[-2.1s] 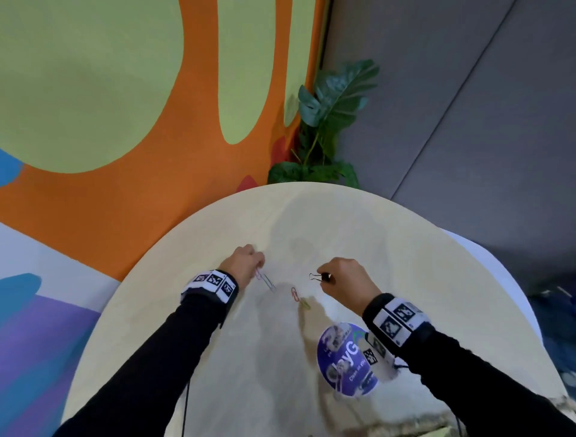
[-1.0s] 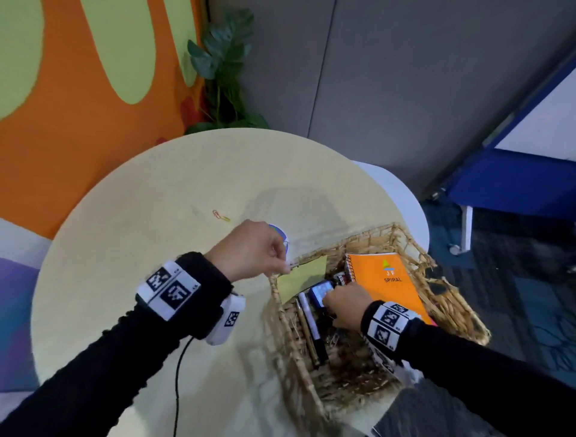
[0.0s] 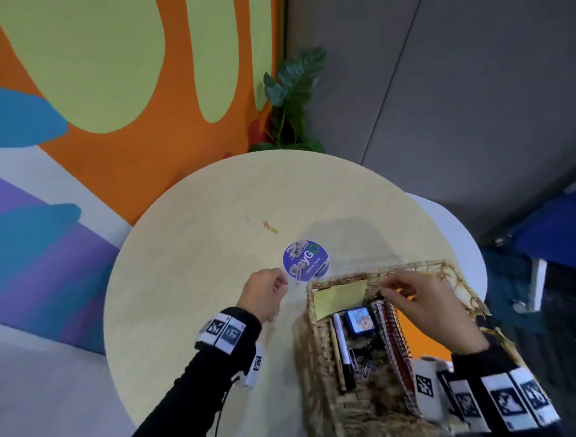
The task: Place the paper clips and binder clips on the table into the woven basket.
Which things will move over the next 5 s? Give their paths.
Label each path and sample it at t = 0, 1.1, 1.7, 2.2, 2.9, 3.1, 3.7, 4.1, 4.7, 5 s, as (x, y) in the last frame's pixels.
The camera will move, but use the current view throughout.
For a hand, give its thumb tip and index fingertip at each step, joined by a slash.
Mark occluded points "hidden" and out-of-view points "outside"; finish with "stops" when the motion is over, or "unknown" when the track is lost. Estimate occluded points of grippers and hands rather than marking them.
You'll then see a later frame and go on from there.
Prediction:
blue paper clip: (271, 314) (271, 314) (271, 314) (271, 314) (271, 314) (271, 313) (271, 310) (264, 300) hidden hidden
left hand: (286, 287)/(287, 287) (239, 282)/(238, 284) (299, 270)/(299, 272) (337, 324)/(330, 321) (373, 338)/(368, 341) (327, 285)/(329, 290) (268, 309)/(268, 310) (262, 298)/(258, 304) (293, 261)/(295, 256) (336, 278)/(339, 279)
right hand: (383, 295)/(381, 295) (270, 227)/(279, 229) (327, 249)/(328, 251) (372, 343)/(368, 338) (406, 338)/(406, 334) (394, 320)/(396, 324) (285, 221)/(283, 228) (263, 222)/(264, 214) (279, 205)/(281, 205) (358, 249)/(353, 252)

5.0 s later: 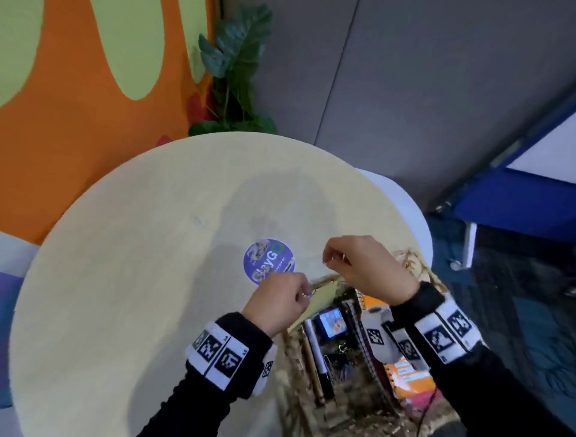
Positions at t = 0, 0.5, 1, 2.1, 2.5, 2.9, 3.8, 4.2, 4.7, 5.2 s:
left hand: (308, 292)/(311, 291) (323, 324)/(322, 334) (348, 345)/(341, 341) (237, 322)/(238, 319) (220, 304)/(218, 306) (214, 284)/(210, 285) (334, 339)/(329, 334) (346, 349)/(345, 345) (360, 330)/(353, 342) (267, 278)/(255, 279)
right hand: (331, 258)/(325, 262) (347, 340)/(355, 348) (406, 344)/(408, 348) (220, 215)/(221, 224) (192, 220)/(200, 224) (199, 223)/(209, 226) (353, 356)/(360, 355) (379, 333)/(383, 334) (396, 340)/(398, 339) (308, 234)/(303, 235)

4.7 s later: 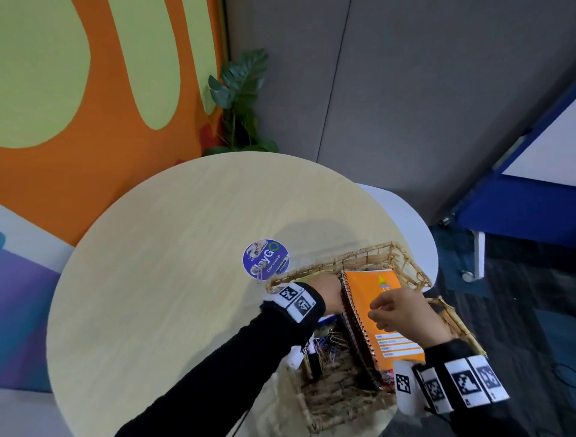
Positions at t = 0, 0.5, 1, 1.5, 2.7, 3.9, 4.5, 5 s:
woven basket: (364, 333) (364, 333) (364, 333) (364, 333) (364, 333) (353, 318) (220, 231) (157, 241)
left hand: (339, 305)/(331, 314) (262, 269)/(252, 272) (248, 265)/(247, 270) (224, 285)/(220, 289) (334, 336)/(333, 328) (297, 345)/(286, 347) (127, 267)/(114, 281) (88, 262)/(83, 271)
right hand: (370, 312)/(372, 312) (292, 225)/(289, 227) (281, 264)/(276, 257) (274, 247)/(275, 245) (387, 322)/(393, 317) (457, 340)/(449, 335) (301, 204)/(292, 202) (218, 182)/(210, 183)

